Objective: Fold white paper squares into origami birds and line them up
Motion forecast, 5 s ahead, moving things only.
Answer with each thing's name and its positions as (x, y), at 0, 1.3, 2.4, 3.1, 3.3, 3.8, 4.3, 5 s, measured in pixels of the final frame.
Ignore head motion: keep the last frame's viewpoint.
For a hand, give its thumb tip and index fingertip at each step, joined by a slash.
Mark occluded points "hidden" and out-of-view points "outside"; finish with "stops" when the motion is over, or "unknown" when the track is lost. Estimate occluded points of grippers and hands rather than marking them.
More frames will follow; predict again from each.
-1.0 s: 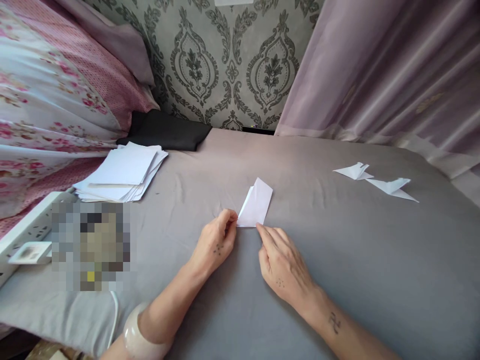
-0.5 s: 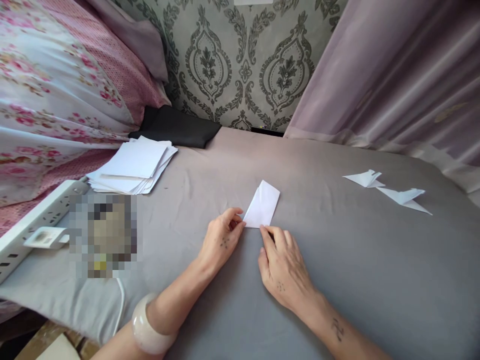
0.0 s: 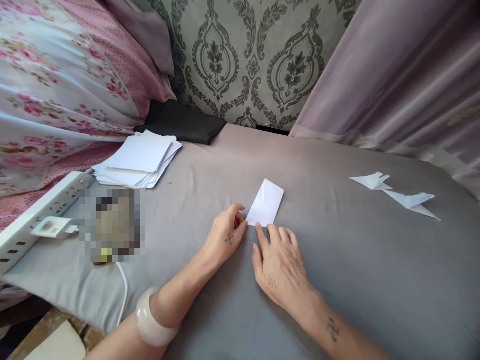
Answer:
partly folded white paper: (265, 205) (267, 205) (269, 208) (288, 217) (289, 215) (281, 221) (267, 215) (264, 215)
left hand: (244, 223)/(247, 212) (247, 233)/(263, 227) (249, 211)/(248, 210) (266, 247)/(286, 232) (253, 236)/(276, 229) (268, 238)/(278, 239) (277, 242)/(278, 241) (283, 239)/(281, 245)
right hand: (257, 245)/(256, 223) (258, 246)/(259, 228) (295, 244)/(286, 230) (304, 237)/(304, 222) (306, 234)/(303, 219) (310, 234)/(301, 218) (305, 254)/(288, 242) (303, 244)/(296, 244)

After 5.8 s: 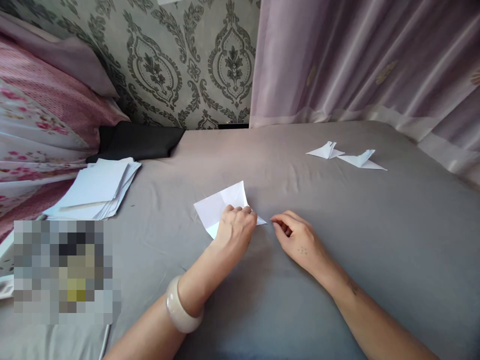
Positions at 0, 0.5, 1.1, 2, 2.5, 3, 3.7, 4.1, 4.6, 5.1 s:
left hand: (250, 220)/(249, 227) (249, 220)/(249, 228) (244, 224)/(249, 229) (225, 227)/(229, 227) (206, 228)/(220, 236) (224, 220)/(218, 237) (226, 217)/(218, 231) (224, 214)/(223, 224) (233, 222)/(250, 220) (212, 222)/(219, 224)
right hand: (277, 224)/(269, 223) (277, 232)/(258, 223) (280, 227)/(265, 223) (253, 245)/(252, 228) (250, 245)/(252, 226) (249, 245)/(252, 226) (233, 248)/(243, 223) (229, 250)/(239, 223) stops

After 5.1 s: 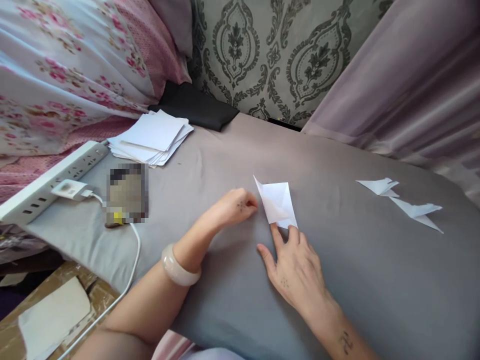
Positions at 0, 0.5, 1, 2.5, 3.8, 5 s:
partly folded white paper: (275, 204) (279, 203) (278, 203) (281, 206) (280, 205) (287, 208)
left hand: (252, 210)/(256, 214) (265, 215)/(270, 218) (262, 217)/(270, 222) (265, 241)/(276, 229) (266, 237)/(282, 225) (264, 207)/(291, 191)
right hand: (264, 244)/(274, 224) (270, 247)/(271, 225) (272, 248)/(272, 225) (298, 228)/(292, 232) (318, 234)/(313, 237) (293, 231)/(286, 225)

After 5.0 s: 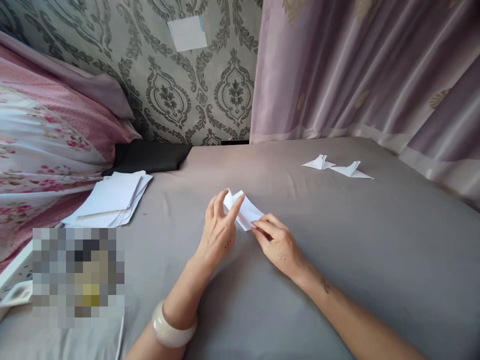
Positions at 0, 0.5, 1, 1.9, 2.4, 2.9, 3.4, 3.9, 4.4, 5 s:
left hand: (227, 219)/(241, 198) (247, 233)/(250, 236) (255, 235)/(254, 241) (257, 224)/(253, 232) (229, 231)/(228, 234) (222, 235)/(229, 244) (233, 226)/(236, 233) (242, 230)/(266, 222) (229, 224)/(236, 227) (230, 235)/(245, 238)
right hand: (256, 230)/(250, 227) (273, 223)/(260, 216) (279, 236)/(265, 230) (275, 228)/(267, 228) (264, 241)/(256, 237) (258, 245)/(254, 231) (255, 245)/(248, 229) (258, 247)/(251, 234) stops

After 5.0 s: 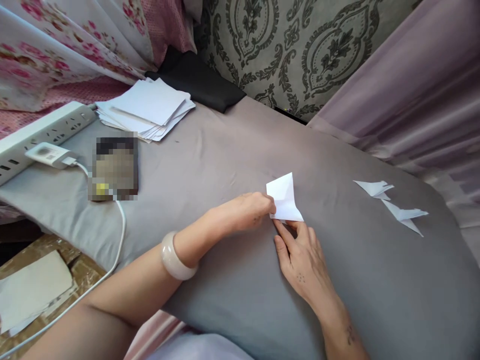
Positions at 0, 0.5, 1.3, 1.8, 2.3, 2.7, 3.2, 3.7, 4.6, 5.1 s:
partly folded white paper: (283, 198) (285, 200) (285, 201) (287, 201) (288, 203) (280, 199) (261, 187) (259, 192) (258, 188) (268, 194)
left hand: (259, 212)/(272, 222) (260, 236)/(276, 223) (266, 232)/(290, 224) (260, 228)/(271, 227) unknown
right hand: (279, 239)/(275, 219) (302, 228)/(290, 227) (307, 233)/(298, 225) (293, 239)/(291, 224) (311, 228)/(306, 224) (278, 226)/(281, 211) (310, 227)/(305, 214) (292, 232)/(283, 219) (304, 225)/(295, 218) (288, 234)/(277, 221)

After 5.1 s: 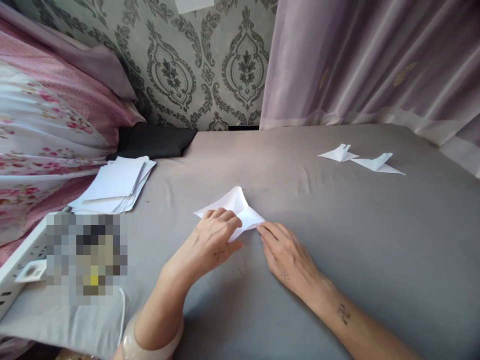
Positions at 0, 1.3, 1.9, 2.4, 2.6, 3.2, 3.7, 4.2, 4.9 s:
left hand: (241, 240)/(241, 232) (223, 233)/(224, 237) (225, 235)/(225, 238) (224, 227)/(219, 237) (224, 226)/(224, 229) (251, 216)/(253, 215) (216, 229)/(222, 231) (226, 228)/(238, 224) (221, 242)/(237, 228)
right hand: (267, 239)/(254, 231) (260, 242)/(254, 225) (259, 242)/(255, 224) (256, 243)/(253, 225) (256, 244)/(251, 226) (249, 250)/(244, 230) stops

